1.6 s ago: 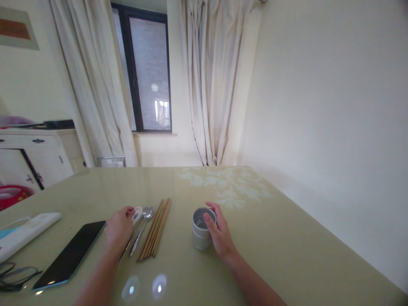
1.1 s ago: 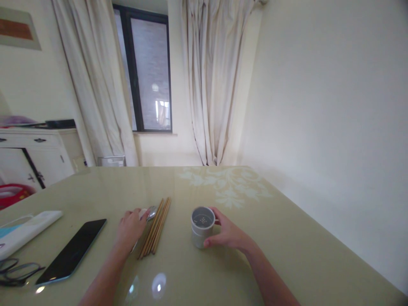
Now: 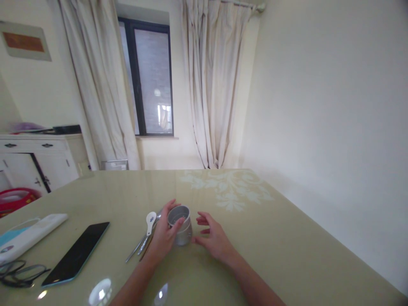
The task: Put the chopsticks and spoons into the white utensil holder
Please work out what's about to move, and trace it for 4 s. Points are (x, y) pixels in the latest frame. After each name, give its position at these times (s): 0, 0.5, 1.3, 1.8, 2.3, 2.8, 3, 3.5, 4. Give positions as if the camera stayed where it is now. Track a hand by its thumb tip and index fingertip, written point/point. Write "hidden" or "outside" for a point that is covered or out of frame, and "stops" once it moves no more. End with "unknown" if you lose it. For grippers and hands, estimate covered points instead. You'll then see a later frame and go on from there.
white utensil holder: (181, 226) (183, 223) (183, 224) (183, 224) (187, 224) (200, 229) (205, 235) (203, 239) (204, 245)
white ceramic spoon: (150, 222) (150, 222) hidden hidden (164, 213) (172, 215) stops
metal spoon: (158, 217) (158, 217) (163, 211) (164, 211) (172, 214) (180, 216) stops
bunch of wooden chopsticks: (156, 234) (150, 240) (167, 215) (168, 214) (172, 223) (184, 223) (185, 222) (188, 217) (188, 217)
left hand: (183, 215)/(176, 202) (185, 221)/(176, 200) (166, 222)/(163, 212) (166, 222)/(163, 211) (174, 226)/(174, 213) (181, 230)/(182, 216) (181, 230)/(182, 216) (181, 231)/(184, 231) (182, 234)/(182, 237)
right hand: (192, 241)/(196, 214) (194, 239)/(198, 215) (195, 230)/(198, 215) (193, 233)/(196, 217) (190, 237)/(201, 205) (197, 241)/(202, 206) (205, 254)/(201, 214) (209, 272)/(196, 229) (212, 279)/(196, 238)

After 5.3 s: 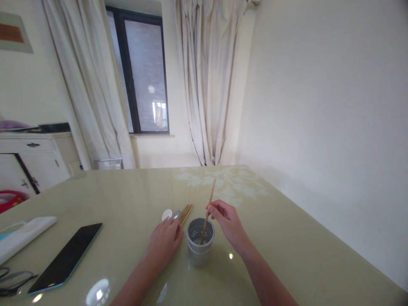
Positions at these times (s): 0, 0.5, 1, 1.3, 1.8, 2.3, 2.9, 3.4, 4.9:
wooden chopstick: hidden hidden (193, 209) (204, 204) (213, 206) (203, 213) (203, 213) (203, 213) hidden
wooden chopstick: hidden hidden hidden hidden hidden (190, 211) (224, 195) (216, 206) hidden
left hand: (178, 230)/(179, 234) (178, 232)/(176, 239) (183, 224)/(184, 227) (185, 221)/(187, 224) (178, 228)/(176, 233) (180, 225)/(180, 230) (180, 219)/(184, 220) (174, 225)/(173, 230) (171, 227)/(171, 231)
right hand: (209, 204)/(208, 211) (206, 206)/(200, 218) (197, 212)/(194, 218) (206, 202)/(204, 206) (214, 201)/(211, 202) (209, 204)/(205, 215) (229, 192)/(225, 195) (219, 197)/(212, 199) (233, 193)/(228, 194)

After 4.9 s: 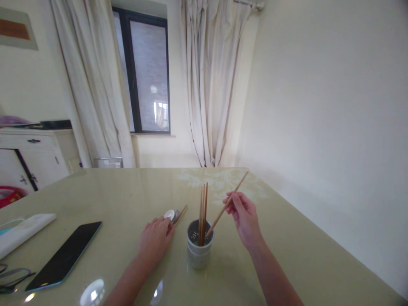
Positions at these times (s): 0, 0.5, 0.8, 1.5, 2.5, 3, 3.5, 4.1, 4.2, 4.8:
wooden chopstick: (227, 204) (207, 214) hidden hidden hidden hidden hidden hidden hidden hidden
wooden chopstick: hidden hidden (191, 211) (250, 193) (208, 211) hidden hidden hidden hidden hidden
wooden chopstick: hidden hidden (182, 212) (182, 212) (184, 205) (213, 210) (220, 205) (213, 212) (217, 210) (216, 210)
left hand: (170, 228)/(170, 231) (174, 229)/(171, 234) (182, 221)/(182, 227) (169, 226)/(170, 227) (180, 216)/(178, 222) (190, 234)/(199, 223) (191, 226)/(192, 211) (192, 223)/(199, 215) stops
right hand: (234, 195)/(228, 196) (209, 208)/(206, 217) (204, 208)/(203, 222) (257, 190)/(251, 189) (208, 207)/(206, 216) (215, 211)/(209, 210) (223, 200)/(220, 203) (212, 207)/(206, 207) (216, 205)/(209, 202) (215, 206)/(210, 200)

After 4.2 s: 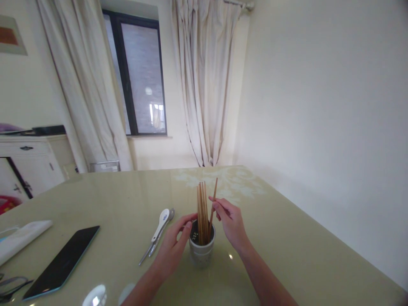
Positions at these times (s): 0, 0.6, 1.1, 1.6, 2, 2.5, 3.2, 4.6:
white ceramic spoon: (163, 219) (163, 219) (164, 216) (165, 215) (198, 224) (201, 224) (202, 234) (202, 234)
metal spoon: hidden hidden hidden hidden (161, 231) (174, 221) (199, 223) (191, 226)
metal spoon: (169, 218) (169, 218) (169, 218) (169, 218) (169, 218) (169, 218) (169, 218) (181, 200)
left hand: (191, 222)/(197, 214) (193, 222)/(199, 214) (174, 212)/(176, 210) (159, 215)/(159, 221) (183, 231)/(185, 225) (167, 228)/(165, 234) (184, 234)/(194, 223) (170, 217)/(175, 208)
right hand: (213, 202)/(207, 200) (212, 204)/(207, 198) (206, 210)/(205, 211) (217, 203)/(213, 199) (211, 220)/(204, 215) (208, 216)/(203, 218) (207, 219)/(201, 220) (208, 214)/(205, 207)

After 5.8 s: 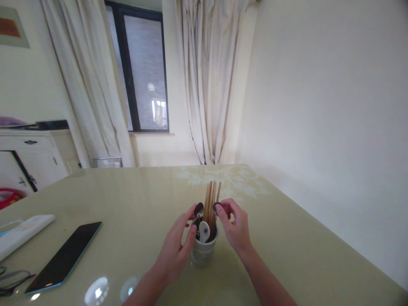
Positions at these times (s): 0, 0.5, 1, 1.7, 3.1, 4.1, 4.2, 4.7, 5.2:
white utensil holder: (203, 247) (203, 247) (203, 247) (203, 247) (201, 244) (241, 204) (240, 202) (244, 204) (244, 204)
white ceramic spoon: (204, 231) (204, 231) (204, 231) (204, 231) (206, 232) (247, 197) stops
metal spoon: (198, 211) (196, 213) (188, 218) (193, 217) (195, 215) (240, 185) stops
metal spoon: (217, 209) (215, 209) (211, 208) (209, 208) (210, 206) (252, 183) stops
bunch of wooden chopsticks: (210, 207) (210, 207) (210, 207) (210, 207) (202, 206) (247, 178) stops
left hand: (194, 227)/(196, 206) (194, 221)/(198, 211) (190, 215)/(193, 220) (194, 217)/(195, 219) (201, 257)/(202, 220) (193, 230)/(190, 216) (194, 229)/(190, 217) (194, 228)/(196, 235) (196, 246)/(201, 239)
right hand: (218, 204)/(218, 211) (211, 210)/(211, 223) (209, 211)/(211, 225) (207, 212)/(208, 225) (217, 217)/(201, 218) (236, 196)/(248, 189) (235, 196)/(248, 189) (220, 206)/(223, 196) (173, 251)/(174, 231)

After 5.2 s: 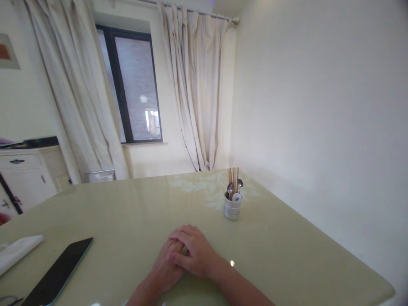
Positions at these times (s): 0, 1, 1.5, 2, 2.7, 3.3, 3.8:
white utensil holder: (233, 207) (233, 204) (216, 212) (183, 244) (180, 254) (181, 250) (179, 249)
white ceramic spoon: (237, 198) (236, 198) (220, 204) (187, 233) (186, 243) (187, 238) (185, 239)
metal spoon: (230, 189) (230, 188) (213, 193) (175, 221) (172, 228) hidden hidden
metal spoon: (240, 184) (239, 185) (222, 187) (186, 208) (187, 213) (185, 211) hidden
bunch of wooden chopsticks: (234, 181) (233, 181) (216, 185) (179, 210) (179, 214) (170, 215) (155, 201)
left hand: (190, 252)/(195, 246) (171, 220)/(164, 237) (177, 221)/(169, 238) (165, 217)/(176, 216) (184, 189)/(189, 193) (168, 175)/(171, 189) (127, 163)/(136, 170)
right hand: (165, 259)/(167, 240) (222, 197)/(245, 191) (210, 210)/(220, 199) (170, 262)/(180, 225) (171, 267)/(180, 231) (174, 264)/(182, 226) (213, 217)/(203, 206)

